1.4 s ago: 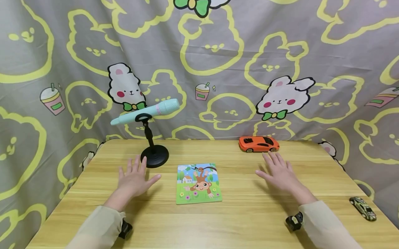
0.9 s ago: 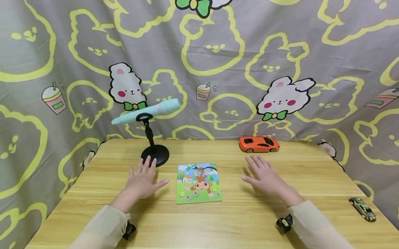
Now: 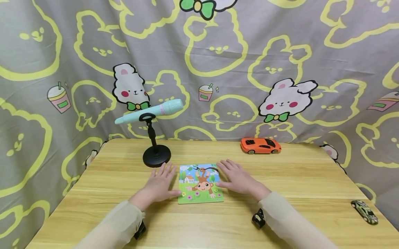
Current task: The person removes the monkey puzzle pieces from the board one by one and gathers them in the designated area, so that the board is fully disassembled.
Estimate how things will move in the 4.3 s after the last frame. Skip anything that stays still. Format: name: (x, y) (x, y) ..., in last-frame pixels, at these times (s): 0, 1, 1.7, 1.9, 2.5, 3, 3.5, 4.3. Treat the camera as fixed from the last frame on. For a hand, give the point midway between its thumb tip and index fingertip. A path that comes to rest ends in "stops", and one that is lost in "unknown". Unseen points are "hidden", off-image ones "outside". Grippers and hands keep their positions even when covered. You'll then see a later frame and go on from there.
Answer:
sky and tree corner puzzle piece: (186, 172) (187, 171) (187, 171) (187, 171) (186, 171) (187, 170) (202, 163) (234, 171)
right hand: (217, 174) (186, 173) (183, 176) (183, 176) (183, 175) (187, 168) (205, 161) (237, 167)

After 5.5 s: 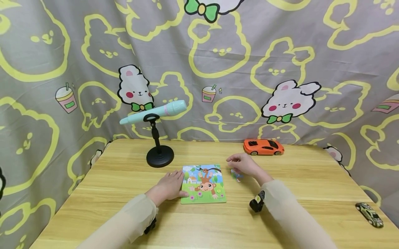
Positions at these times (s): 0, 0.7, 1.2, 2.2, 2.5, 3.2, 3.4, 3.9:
monkey tail puzzle piece: (203, 171) (203, 171) (200, 171) (201, 170) (203, 169) (233, 168) (246, 168) (264, 173)
right hand: (228, 164) (198, 171) (196, 175) (198, 171) (200, 167) (234, 163) (249, 164) (265, 168)

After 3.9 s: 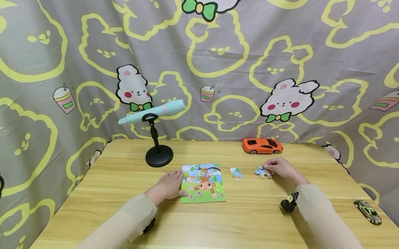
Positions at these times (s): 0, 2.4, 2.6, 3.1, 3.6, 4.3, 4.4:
right hand: (264, 167) (210, 177) (209, 178) (210, 178) (210, 178) (213, 169) (213, 168)

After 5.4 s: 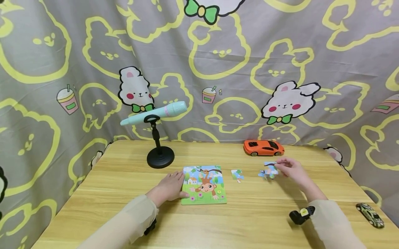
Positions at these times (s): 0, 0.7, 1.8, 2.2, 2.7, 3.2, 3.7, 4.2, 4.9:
branch corner puzzle piece: (271, 169) (299, 175) stops
right hand: (277, 165) (305, 172) (295, 164) (268, 161) (226, 170) (198, 182) (193, 185) (194, 185) (196, 180)

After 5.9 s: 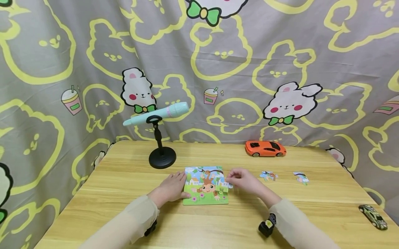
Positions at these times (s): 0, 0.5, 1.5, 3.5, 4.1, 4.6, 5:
house puzzle piece: (226, 184) (244, 195) (247, 202) hidden hidden (246, 202) (246, 202)
monkey face puzzle piece: (206, 185) (206, 185) (206, 185) (205, 185) (206, 183) (208, 182) (221, 182)
right hand: (227, 182) (247, 191) (248, 196) (204, 182) (203, 181) (207, 174) (225, 175)

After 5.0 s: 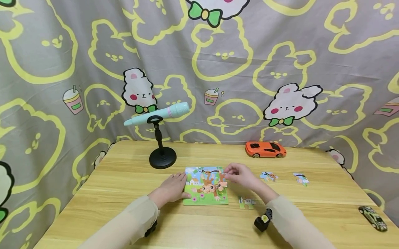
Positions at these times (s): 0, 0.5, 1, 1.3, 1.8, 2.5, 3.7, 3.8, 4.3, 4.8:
monkey face puzzle piece: (221, 182) (256, 187) (275, 197) (278, 200) (280, 202) (281, 202) hidden hidden hidden hidden
right hand: (225, 176) (261, 183) (280, 193) (282, 196) (282, 198) (255, 181) (216, 185) (216, 185) (217, 185) (221, 187)

